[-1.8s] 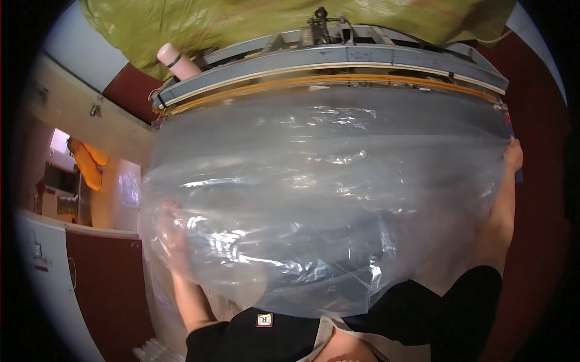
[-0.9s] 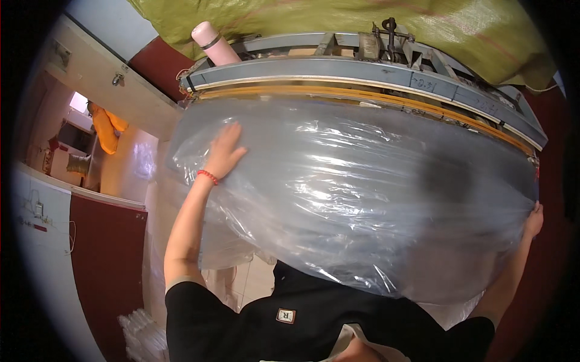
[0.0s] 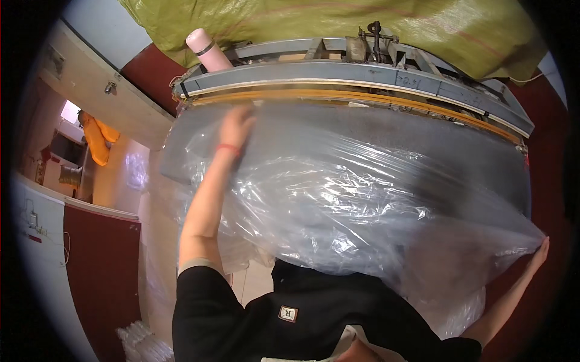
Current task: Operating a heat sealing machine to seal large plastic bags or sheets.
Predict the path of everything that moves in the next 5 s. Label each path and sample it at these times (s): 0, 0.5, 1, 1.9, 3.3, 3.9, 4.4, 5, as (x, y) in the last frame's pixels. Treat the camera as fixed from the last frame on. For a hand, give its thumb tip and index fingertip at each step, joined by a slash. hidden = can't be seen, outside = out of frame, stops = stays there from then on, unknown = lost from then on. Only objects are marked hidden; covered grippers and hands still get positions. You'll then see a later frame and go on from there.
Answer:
large clear plastic sheet: (353, 199) (379, 186) (384, 181) (378, 176) (361, 201) stops
left hand: (253, 118)/(249, 112) (208, 95)/(213, 100) (203, 100)/(205, 105) (205, 100)/(206, 101) (252, 238)/(250, 223) (219, 173)/(223, 169) (269, 181)/(275, 173) (277, 171)/(276, 155)
right hand: (547, 237)/(547, 233) (545, 180)/(542, 178) (513, 136)/(513, 140) (526, 142)/(524, 145) (489, 176)/(491, 182) (489, 180)/(492, 184) stops

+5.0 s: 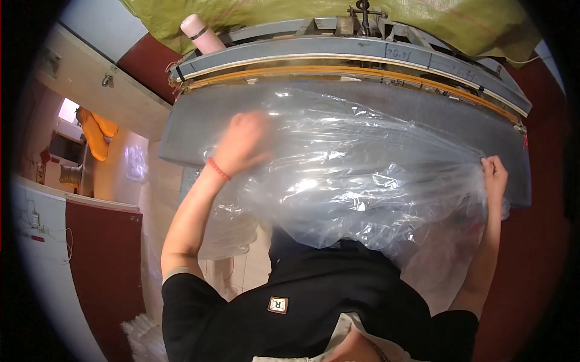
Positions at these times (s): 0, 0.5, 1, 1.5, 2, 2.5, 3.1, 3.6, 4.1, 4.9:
large clear plastic sheet: (358, 176) (357, 172) (366, 165) (355, 154) (352, 148) (355, 162) (348, 197) (342, 195) (343, 192) (345, 168)
left hand: (270, 144)/(269, 128) (276, 93)/(274, 92) (258, 77)/(260, 80) (249, 73)/(249, 76) (232, 77)/(231, 79) (250, 96)/(241, 94) (304, 132)/(312, 111) (292, 166)/(282, 144) (154, 178)/(155, 172) (179, 109)/(174, 110)
right hand: (486, 160)/(489, 165) (486, 160)/(489, 165) (495, 140)/(493, 144) (467, 95)/(468, 99) (472, 92)/(471, 97) (481, 145)/(483, 147) (403, 148)/(406, 142) (380, 72)/(374, 77) (528, 122)/(525, 120) (526, 165)/(530, 164)

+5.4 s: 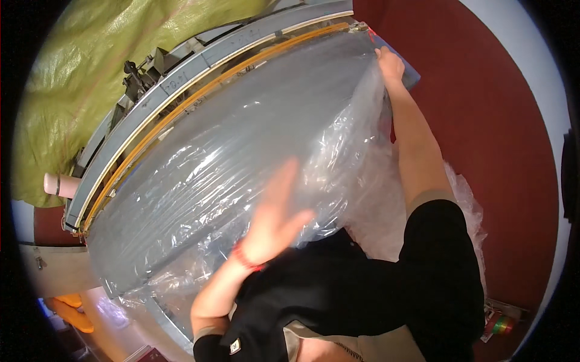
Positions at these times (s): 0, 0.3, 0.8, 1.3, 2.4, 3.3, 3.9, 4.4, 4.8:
large clear plastic sheet: (272, 181) (292, 179) (289, 182) (243, 202) (225, 203) (246, 199) (262, 178) (237, 165) (231, 158)
left hand: (311, 223)/(302, 177) (346, 226)/(350, 210) (271, 251)/(271, 242) (149, 298)/(144, 284) (136, 230)/(128, 219) (137, 206)/(135, 201) (93, 210)/(98, 209) (99, 204)/(102, 207) (93, 206)/(98, 209)
right hand: (379, 51)/(385, 55) (380, 50)/(385, 54) (377, 50)/(382, 54) (383, 50)/(388, 52) (387, 49)/(392, 52) (431, 49)/(427, 44) (384, 34)/(381, 41) (331, 29)/(335, 31) (342, 26)/(345, 28)

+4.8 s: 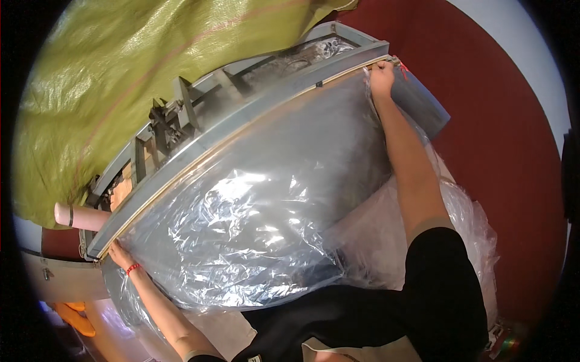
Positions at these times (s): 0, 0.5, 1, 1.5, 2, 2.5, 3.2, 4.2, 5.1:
large clear plastic sheet: (263, 208) (253, 222) (251, 231) (279, 219) (275, 232) (276, 231) (276, 216) (267, 214) (300, 209)
left hand: (109, 239)/(114, 241) (117, 246)/(117, 247) (133, 295)/(130, 295) (168, 310)/(159, 302) (164, 277)/(153, 270) (152, 250)/(149, 251) (122, 247)/(125, 244) (111, 244)/(112, 243) (243, 306)/(240, 303)
right hand: (371, 63)/(373, 65) (342, 55)/(347, 51) (241, 187)/(245, 183) (399, 106)/(403, 107) (398, 107)/(403, 107) (400, 107)/(405, 108) (394, 82)/(390, 87) (358, 69)/(360, 70) (397, 177)/(404, 177)

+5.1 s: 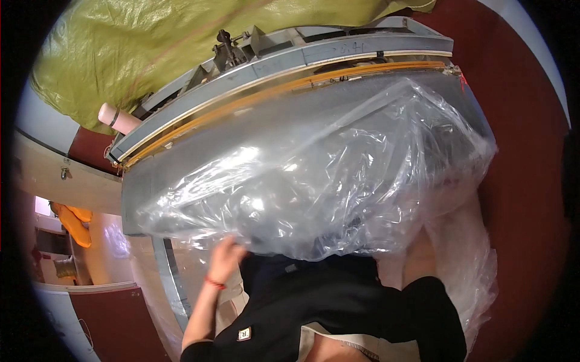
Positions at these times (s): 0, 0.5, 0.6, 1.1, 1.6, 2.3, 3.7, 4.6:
large clear plastic sheet: (335, 186) (412, 208) (424, 219) (473, 268) (408, 254) stops
large clear plastic sheet: hidden hidden hidden hidden (187, 282) (200, 273) (268, 224) (271, 191)
left hand: (242, 246)/(240, 244) (361, 239)/(367, 226) (344, 237)/(352, 220) (242, 214)/(244, 210) (173, 255)/(166, 252) (220, 285)/(217, 283) (122, 239)/(123, 231) (159, 175)/(154, 168)
right hand: (436, 184)/(442, 187) (421, 240)/(433, 241) (450, 249)/(460, 250) unknown

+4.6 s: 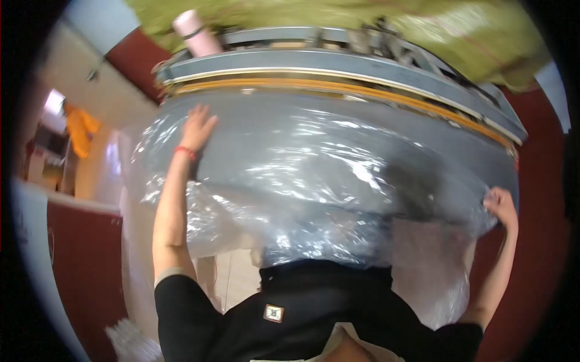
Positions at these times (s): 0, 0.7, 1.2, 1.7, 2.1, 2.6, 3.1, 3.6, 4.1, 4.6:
large clear plastic sheet: (317, 181) (347, 183) (316, 185) (304, 152) (298, 138) (314, 191) stops
large clear plastic sheet: hidden hidden hidden (176, 331) (175, 334) (165, 288) (182, 255) (301, 188) (442, 231) (410, 216)
left hand: (208, 119)/(203, 110) (175, 121)/(169, 110) (148, 130)/(146, 131) (168, 282)/(157, 287) (175, 325)/(175, 326) (179, 239)/(179, 237) (166, 201)/(156, 183) (152, 66)/(159, 50) (243, 105)/(240, 113) (245, 123)/(242, 130)
right hand: (486, 200)/(493, 202) (490, 179)/(499, 173) (480, 167)/(493, 156) (489, 127)/(497, 117) (479, 109)/(487, 99) (248, 223)/(236, 184) (325, 234)/(321, 230) (454, 214)/(454, 208) (536, 234)/(534, 229) (502, 214)/(500, 220)

